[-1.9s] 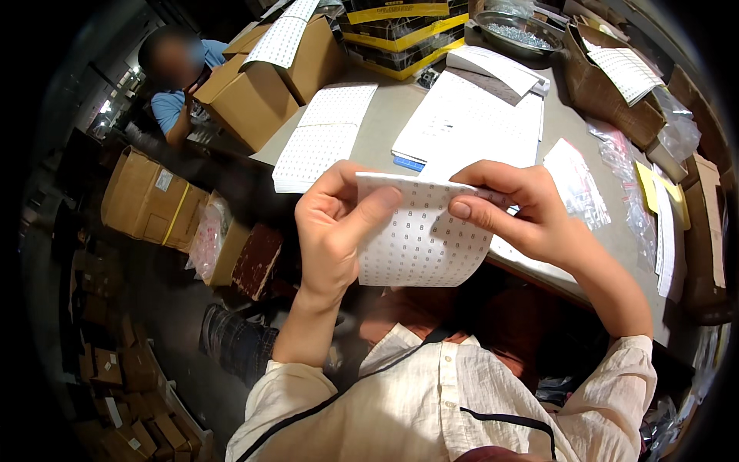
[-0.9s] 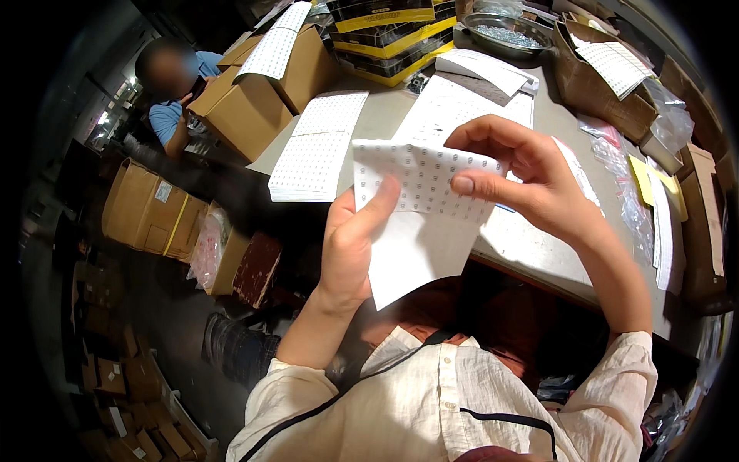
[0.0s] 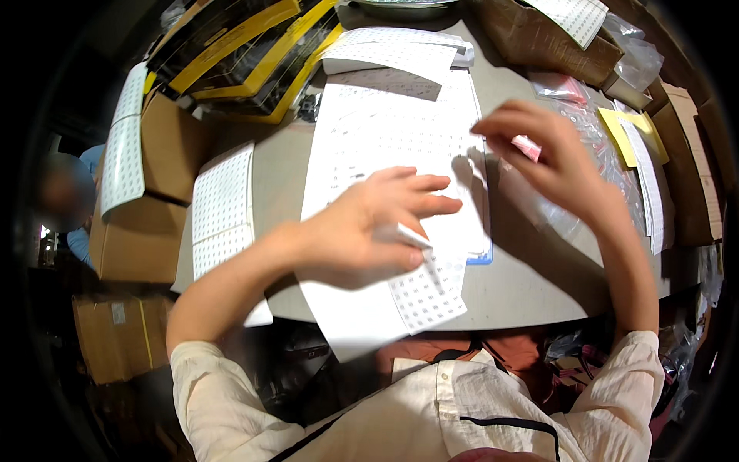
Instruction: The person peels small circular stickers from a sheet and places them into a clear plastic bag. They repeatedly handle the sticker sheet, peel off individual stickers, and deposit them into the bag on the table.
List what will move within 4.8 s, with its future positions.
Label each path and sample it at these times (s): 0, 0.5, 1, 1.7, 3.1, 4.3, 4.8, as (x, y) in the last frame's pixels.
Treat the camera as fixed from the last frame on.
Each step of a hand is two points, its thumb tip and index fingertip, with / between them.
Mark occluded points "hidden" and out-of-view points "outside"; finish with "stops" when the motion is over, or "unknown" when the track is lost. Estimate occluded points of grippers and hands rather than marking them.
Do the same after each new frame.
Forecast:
white sheet of number 8 stickers: (398, 295) (418, 309) (418, 306) (409, 299) (406, 231) (404, 225) (404, 224)
left hand: (414, 263)/(421, 256) (419, 286)/(424, 278) (424, 287)/(425, 280) (416, 269)/(424, 265) (405, 190)/(415, 182) (397, 182)/(404, 178) (395, 182)/(406, 175)
right hand: (498, 147)/(480, 131) (492, 183)/(471, 168) (489, 179)/(461, 151) (482, 171)/(456, 150) (481, 167)/(463, 145) (479, 162)/(464, 125) (482, 159)/(465, 124)

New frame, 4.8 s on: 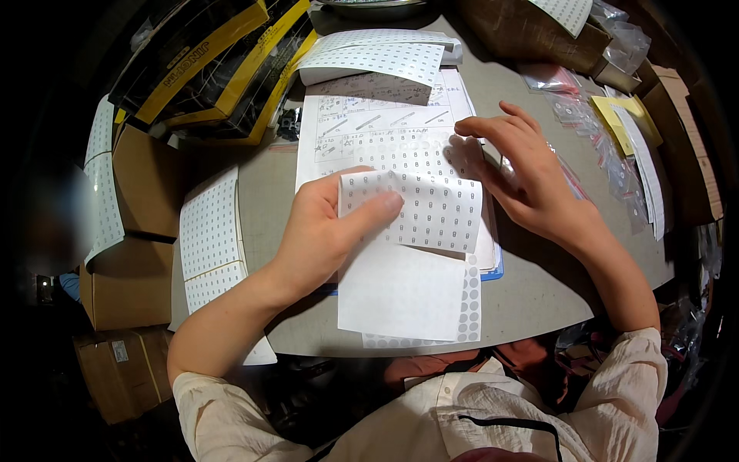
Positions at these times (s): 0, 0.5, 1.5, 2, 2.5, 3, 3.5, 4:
white sheet of number 8 stickers: (410, 245) (402, 226) (403, 230) (402, 232) (402, 236) (402, 236) (404, 240) (415, 241)
left hand: (397, 201)/(406, 190) (380, 178)/(392, 165) (383, 183)/(394, 168) (384, 187)/(396, 173) (388, 191)/(399, 177) (389, 193)/(400, 179) (396, 197)/(402, 190) (393, 210)/(398, 175)
right hand: (485, 164)/(466, 128) (505, 236)/(485, 214) (501, 212)/(480, 188) (502, 195)/(478, 175) (502, 188)/(475, 168) (497, 183)/(468, 168) (493, 195)/(473, 172) (477, 200)/(467, 173)

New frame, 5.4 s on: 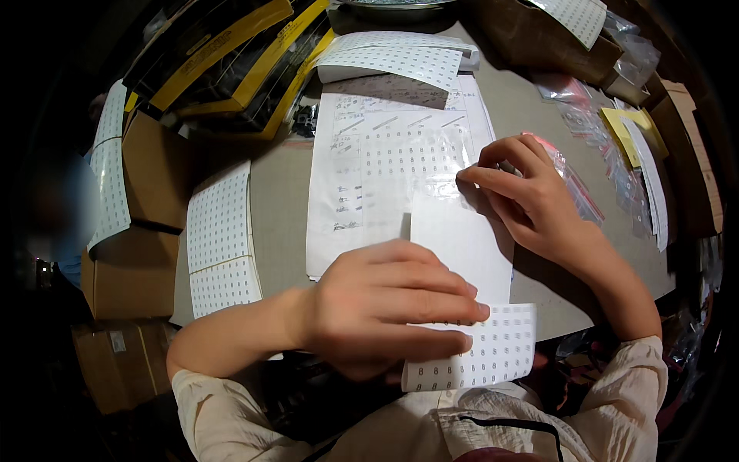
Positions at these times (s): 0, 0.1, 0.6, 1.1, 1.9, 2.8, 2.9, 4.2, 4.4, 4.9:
white sheet of number 8 stickers: (468, 289) (470, 287) (475, 279) (475, 279) (475, 279) (472, 241) (471, 223) (437, 264) (436, 264) (439, 272)
left hand: (433, 335)/(460, 339) (432, 326)/(461, 327) (401, 294)/(457, 289) (408, 291)/(457, 283) (405, 290)/(462, 274) (398, 249)/(432, 187) (402, 240)/(422, 173) (424, 242)/(416, 164) (425, 245)/(426, 173) (431, 258)/(439, 203)
right hand: (500, 192)/(473, 177) (499, 192)/(473, 172) (486, 185)/(462, 155) (480, 184)/(464, 156) (479, 185)/(464, 154) (502, 148)/(484, 123) (505, 143)/(481, 126) (516, 167)/(494, 113) (513, 162)/(496, 113) (495, 197)/(483, 139)

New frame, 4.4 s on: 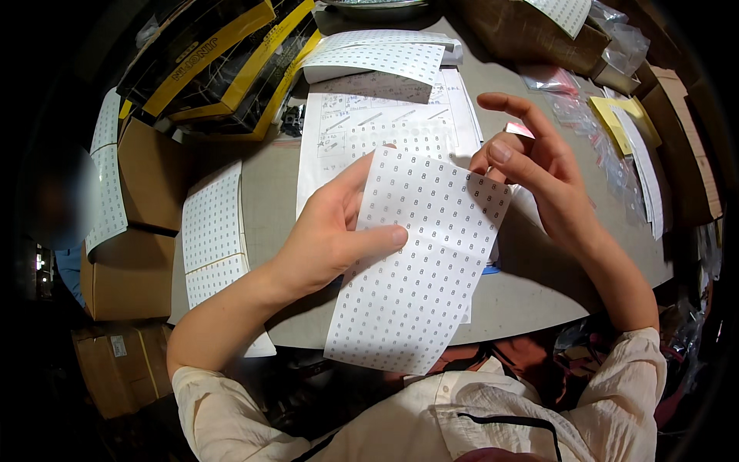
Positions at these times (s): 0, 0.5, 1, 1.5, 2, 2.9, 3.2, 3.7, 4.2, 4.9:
white sheet of number 8 stickers: (421, 254) (424, 262) (418, 264) (420, 261) (416, 260) (408, 233) (436, 253) (469, 318) (456, 339) (449, 316)
left hand: (409, 235)/(410, 165) (415, 248)/(424, 194) (413, 245)/(423, 196) (412, 241)/(424, 194) (415, 242)/(418, 189) (373, 131)/(412, 150) (421, 143)/(442, 153) (443, 322)/(439, 266) (415, 335)/(381, 286) (401, 296)/(405, 287)
right hand: (493, 149)/(478, 104) (478, 185)/(464, 130) (474, 199)/(457, 144) (468, 222)/(448, 154) (459, 241)/(443, 152) (445, 242)/(452, 142) (459, 253)/(467, 144) (484, 292)/(463, 245) (474, 323)/(447, 289) (459, 295)/(448, 273)

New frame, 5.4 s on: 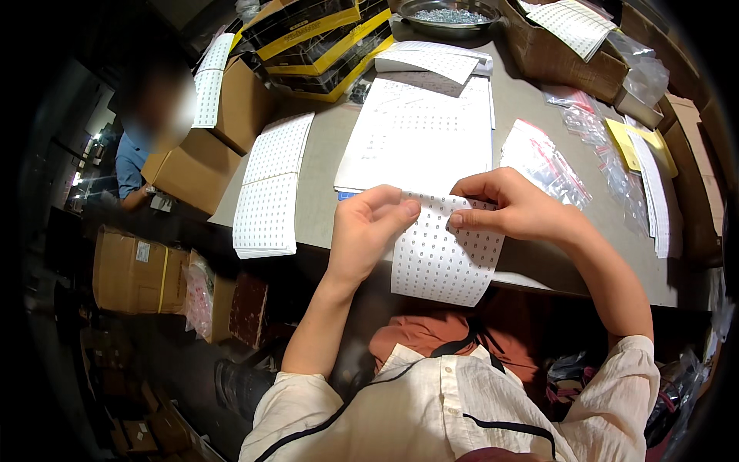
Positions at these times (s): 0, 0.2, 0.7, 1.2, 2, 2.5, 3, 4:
white sheet of number 8 stickers: (446, 248) (447, 247) (446, 249) (444, 249) (454, 256) (456, 264) (459, 261) (463, 261)
left hand: (415, 208)/(418, 207) (415, 208)/(418, 209) (415, 208)/(418, 209) (413, 208)/(416, 210) (428, 211)/(430, 214) (427, 219)/(438, 207) (430, 211)/(442, 197) (436, 210)/(443, 198)
right hand: (455, 223)/(454, 215) (455, 224)/(456, 215) (452, 226)/(453, 216) (454, 228)/(455, 215) (451, 205)/(446, 188) (460, 208)/(455, 197) (459, 199)/(453, 185) (462, 194)/(457, 181)

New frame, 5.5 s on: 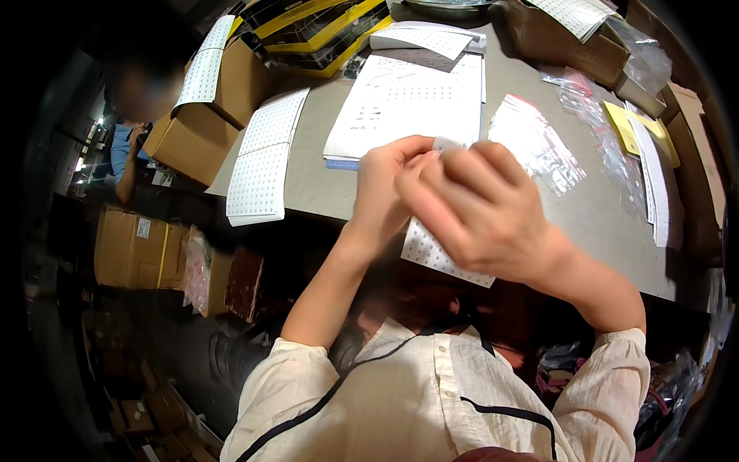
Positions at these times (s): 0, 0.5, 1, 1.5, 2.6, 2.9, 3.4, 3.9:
white sheet of number 8 stickers: (436, 245) (448, 218) (443, 222) (446, 231) (454, 222) (463, 241) (428, 204) (410, 215)
small round white sticker: hidden (389, 217) hidden hidden (398, 218) (430, 226) (337, 255) (322, 290)
small round white sticker: hidden (403, 198) hidden hidden (413, 202) (446, 211) (347, 240) (339, 279)
small round white sticker: hidden hidden hidden hidden (385, 207) (418, 213) (323, 244) (312, 276)
small round white sticker: hidden hidden hidden hidden hidden hidden (322, 218) (325, 247)
small round white sticker: hidden hidden hidden hidden hidden hidden (356, 219) (353, 266)
left hand: (434, 154)/(442, 155) (421, 155)/(422, 153) (425, 138)/(422, 142) (454, 141)/(445, 149) (429, 147)/(429, 149) (451, 160)/(453, 161) (376, 165)/(383, 154) (392, 226)/(390, 210)
right hand: (437, 198)/(425, 181) (464, 152)/(461, 141) (427, 215)/(415, 205) (433, 204)/(411, 182) (450, 182)/(445, 162) (454, 165)/(460, 153) (455, 165)/(457, 160) (449, 209)/(456, 200)

